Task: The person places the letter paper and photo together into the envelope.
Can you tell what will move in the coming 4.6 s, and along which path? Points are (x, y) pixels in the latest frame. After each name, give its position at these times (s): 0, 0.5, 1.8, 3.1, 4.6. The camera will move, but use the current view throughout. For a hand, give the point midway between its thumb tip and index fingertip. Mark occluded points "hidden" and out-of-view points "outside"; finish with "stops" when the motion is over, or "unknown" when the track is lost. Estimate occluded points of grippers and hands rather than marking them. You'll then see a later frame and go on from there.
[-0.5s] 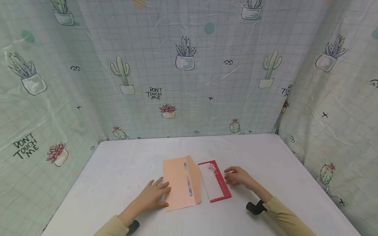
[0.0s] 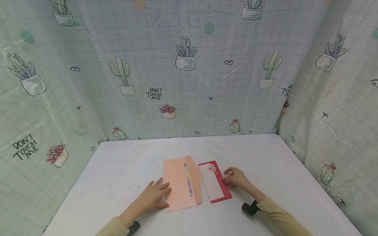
red and white letter card with flower: (215, 182) (215, 181) (217, 178) (204, 175) (199, 176)
right hand: (223, 178) (223, 178) (223, 173) (209, 170) (205, 171)

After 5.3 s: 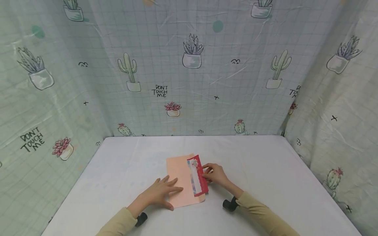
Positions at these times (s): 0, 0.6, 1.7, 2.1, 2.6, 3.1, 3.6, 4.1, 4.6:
right hand: (201, 173) (202, 179) (197, 187) (200, 187) (197, 186) (195, 186) (195, 183) (193, 181) unknown

